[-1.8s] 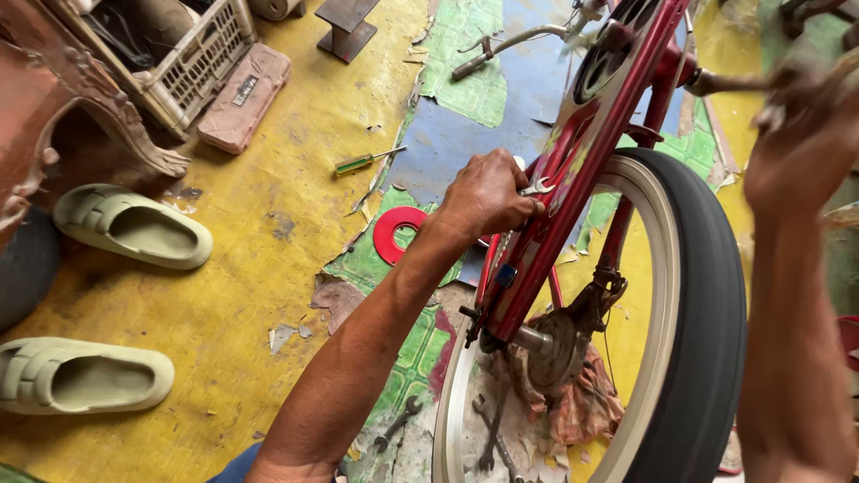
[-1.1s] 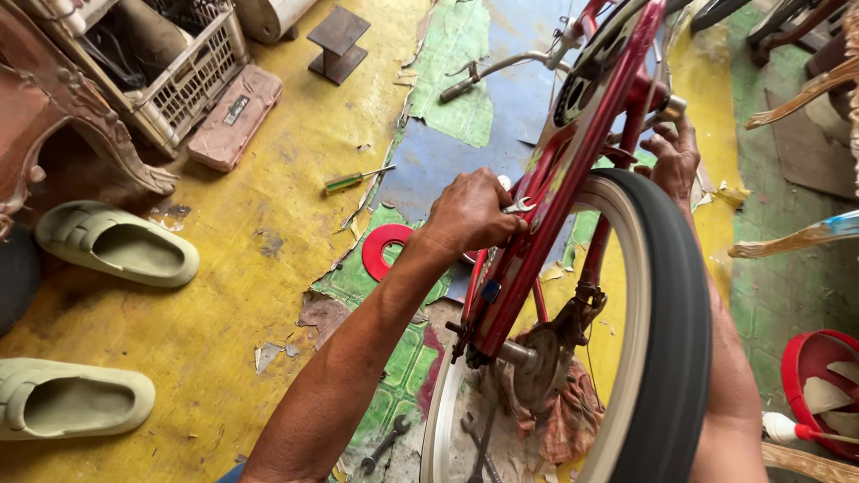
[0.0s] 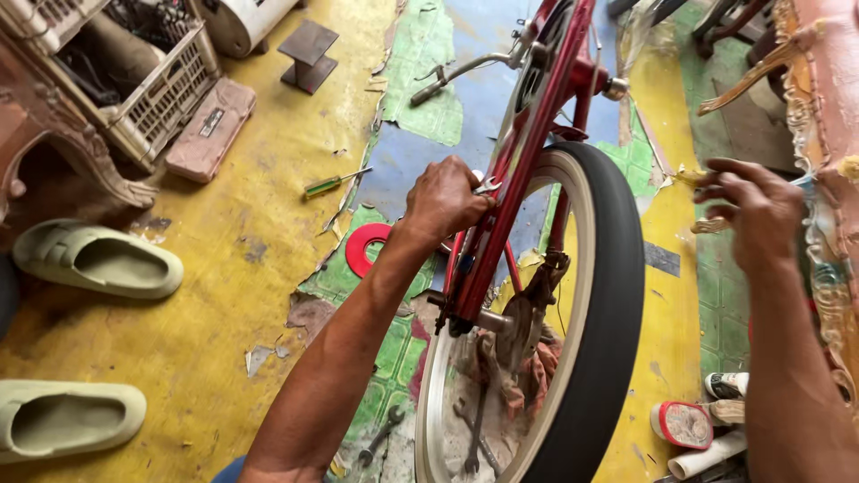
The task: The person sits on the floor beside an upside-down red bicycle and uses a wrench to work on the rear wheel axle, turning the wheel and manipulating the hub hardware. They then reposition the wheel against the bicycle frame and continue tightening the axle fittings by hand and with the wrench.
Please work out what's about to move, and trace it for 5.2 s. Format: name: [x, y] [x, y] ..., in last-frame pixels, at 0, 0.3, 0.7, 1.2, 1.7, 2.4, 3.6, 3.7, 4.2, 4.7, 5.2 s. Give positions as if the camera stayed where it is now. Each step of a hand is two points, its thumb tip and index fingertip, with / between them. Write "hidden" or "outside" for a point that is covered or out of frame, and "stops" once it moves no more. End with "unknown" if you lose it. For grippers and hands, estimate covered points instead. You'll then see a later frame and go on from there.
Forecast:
red bicycle: [540, 215] [539, 216] [541, 214] [555, 214] [550, 210] [544, 211] [526, 211] [529, 209] [514, 215] [477, 221] [452, 212]
small silver open-end wrench: [483, 188] [483, 187] [487, 186] [496, 189] [492, 199] [489, 196] [476, 182] [476, 182] [457, 185] [427, 180] [411, 174]
left hand: [493, 206]/[478, 194] [491, 204]/[479, 194] [495, 202]/[483, 193] [504, 208]/[490, 198] [497, 214]/[484, 212] [495, 214]/[482, 205] [490, 196]/[476, 195] [490, 196]/[475, 193] [469, 196]/[453, 195] [439, 190]/[425, 200] [423, 184]/[412, 194]
right hand: [732, 183]/[716, 168] [692, 169]/[679, 157] [661, 160]/[650, 156] [624, 161]/[609, 162] [647, 51]/[613, 47] [609, 145]/[577, 157] [574, 193]/[579, 168] [581, 202]/[580, 185] [534, 280]/[532, 267] [508, 264]/[506, 259] [513, 243]/[500, 244]

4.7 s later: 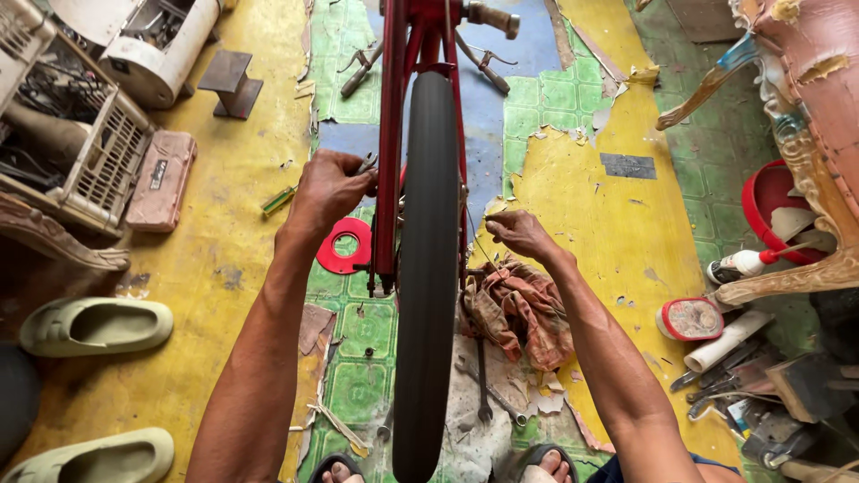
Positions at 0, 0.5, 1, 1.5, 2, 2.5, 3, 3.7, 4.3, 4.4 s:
red bicycle: [427, 188] [402, 187] [410, 189] [414, 188] [418, 189] [420, 188] [393, 183] [388, 185] stops
small silver open-end wrench: [365, 165] [350, 164] [355, 166] [359, 164] [362, 165] [361, 165] [346, 162] hidden hidden hidden
left hand: [379, 170]/[371, 185] [363, 170]/[359, 183] [370, 168]/[363, 186] [372, 169]/[367, 186] [378, 169]/[369, 186] [376, 171]/[369, 186] [354, 170]/[352, 191] [358, 162]/[349, 192] stops
right hand: [484, 221]/[484, 217] [478, 199]/[471, 205] [466, 193]/[453, 171] [446, 251]/[457, 172] [449, 243]/[458, 181] [450, 234]/[460, 184] [551, 205]/[570, 188] [467, 227]/[441, 212] [457, 229]/[444, 208] [451, 231]/[438, 211]

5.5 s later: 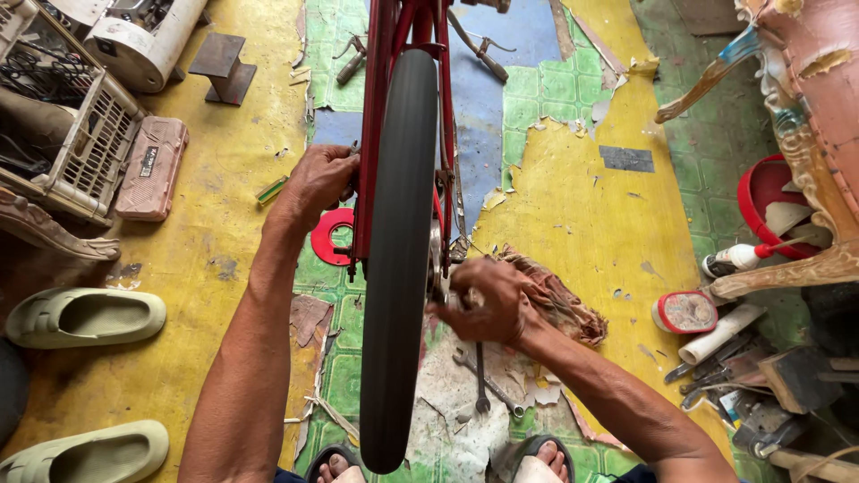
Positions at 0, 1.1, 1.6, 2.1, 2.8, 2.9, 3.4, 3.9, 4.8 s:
right hand: [431, 303]/[452, 289] [449, 189]/[449, 164] [445, 176]/[450, 166] [449, 176]/[441, 160] [451, 193]/[443, 165] [454, 195]/[445, 165] [444, 228]/[442, 163] [445, 215]/[442, 164] [444, 204]/[434, 187]

